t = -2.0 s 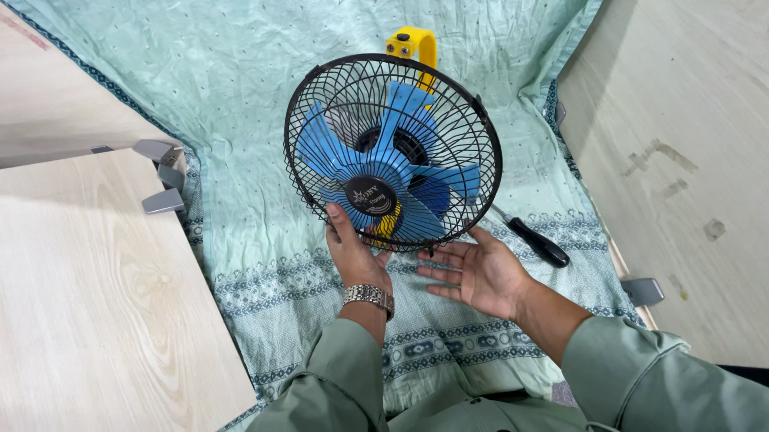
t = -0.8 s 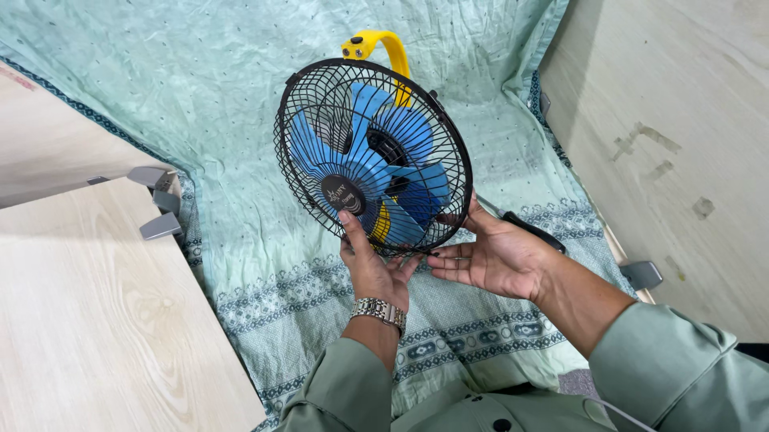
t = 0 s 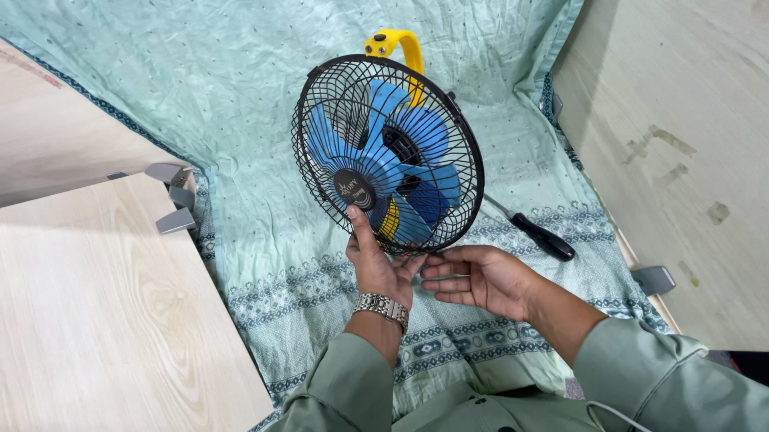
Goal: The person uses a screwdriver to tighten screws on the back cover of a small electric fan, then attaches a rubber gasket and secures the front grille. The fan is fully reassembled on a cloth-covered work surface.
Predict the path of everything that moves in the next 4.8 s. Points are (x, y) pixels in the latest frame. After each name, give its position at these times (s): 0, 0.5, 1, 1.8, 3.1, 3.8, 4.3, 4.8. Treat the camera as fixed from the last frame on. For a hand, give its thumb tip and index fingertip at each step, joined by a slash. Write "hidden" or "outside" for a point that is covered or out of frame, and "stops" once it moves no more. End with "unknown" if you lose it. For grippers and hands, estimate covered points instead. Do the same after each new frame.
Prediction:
small blue fan with black grille and yellow stand: (389, 152) (388, 156) (389, 156) (380, 155) (386, 129) (391, 139) stops
left hand: (350, 212)/(363, 230) (350, 214)/(361, 231) (346, 213)/(356, 232) (341, 211)/(357, 233) (344, 181)/(356, 211) (344, 186)/(367, 213) (345, 185)/(365, 213) (299, 215)/(310, 226)
right hand: (450, 250)/(430, 262) (438, 260)/(441, 251) (435, 261)/(434, 278) (446, 248)/(438, 259) (444, 234)/(456, 209) (419, 261)/(423, 191) (418, 257)/(429, 195) (450, 233)/(454, 195)

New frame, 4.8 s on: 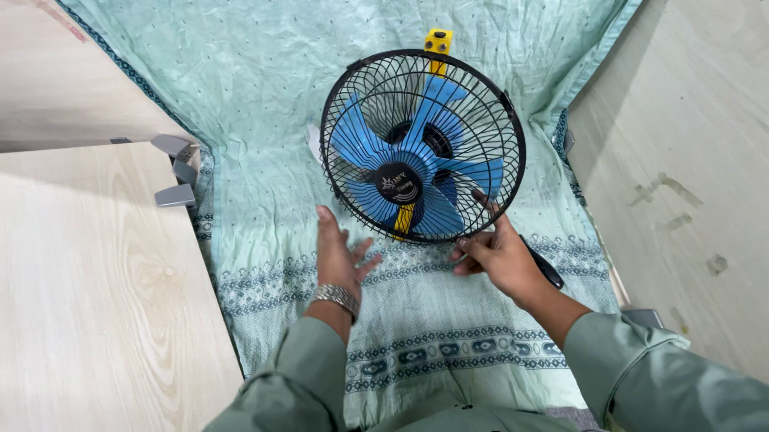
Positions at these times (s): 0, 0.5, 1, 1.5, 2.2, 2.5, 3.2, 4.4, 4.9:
small blue fan with black grille and yellow stand: (423, 144) (409, 151) (421, 147) (423, 145) (424, 148) (429, 148) (430, 145) (434, 149) (440, 152)
left hand: (321, 206)/(324, 218) (307, 203)/(345, 198) (336, 214)/(355, 207) (343, 222)/(347, 214) (337, 217)/(339, 212) (338, 215)/(348, 215) (336, 209)/(347, 208) (336, 203)/(342, 205) (336, 198)/(345, 198)
right hand: (465, 244)/(472, 208) (466, 225)/(461, 226) (427, 231)/(411, 225) (482, 131)/(525, 66) (337, 199)/(303, 147) (343, 195)/(317, 150) (347, 190)/(318, 152) (339, 186)/(343, 181) (350, 201)/(341, 180)

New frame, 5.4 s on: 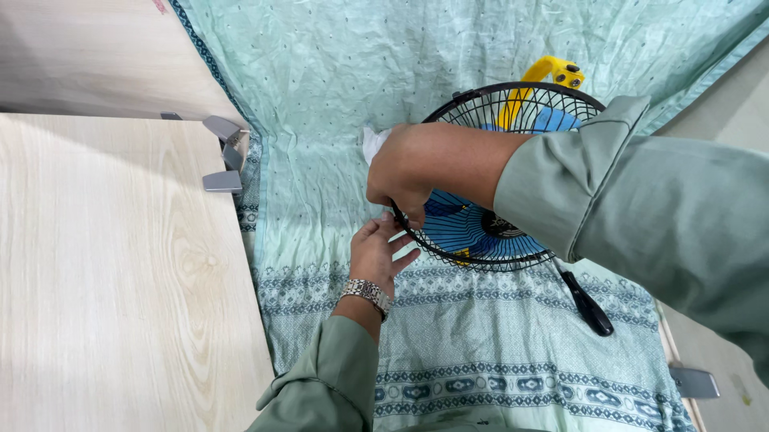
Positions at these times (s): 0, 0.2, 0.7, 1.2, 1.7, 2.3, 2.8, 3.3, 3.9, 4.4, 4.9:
small blue fan with black grille and yellow stand: (501, 174) (491, 175) (501, 176) (500, 181) (517, 178) (513, 175) (522, 182) (512, 176) stops
left hand: (385, 213)/(399, 219) (378, 212)/(391, 222) (391, 219)/(393, 215) (387, 218)/(393, 216) (406, 161)/(411, 165) (426, 171)/(392, 167) (426, 169)/(407, 160) (388, 167)/(377, 148) (395, 236)/(390, 186) (399, 238)/(389, 186) (402, 240)/(389, 188)
right hand: (426, 226)/(400, 202) (417, 226)/(393, 204) (422, 228)/(410, 204) (406, 227)/(395, 208) (627, 110)/(641, 76) (526, 71)/(524, 60) (555, 109)/(554, 59) (629, 204)/(642, 172) (558, 266)/(561, 221) (560, 262)/(566, 219) (564, 261)/(567, 218)

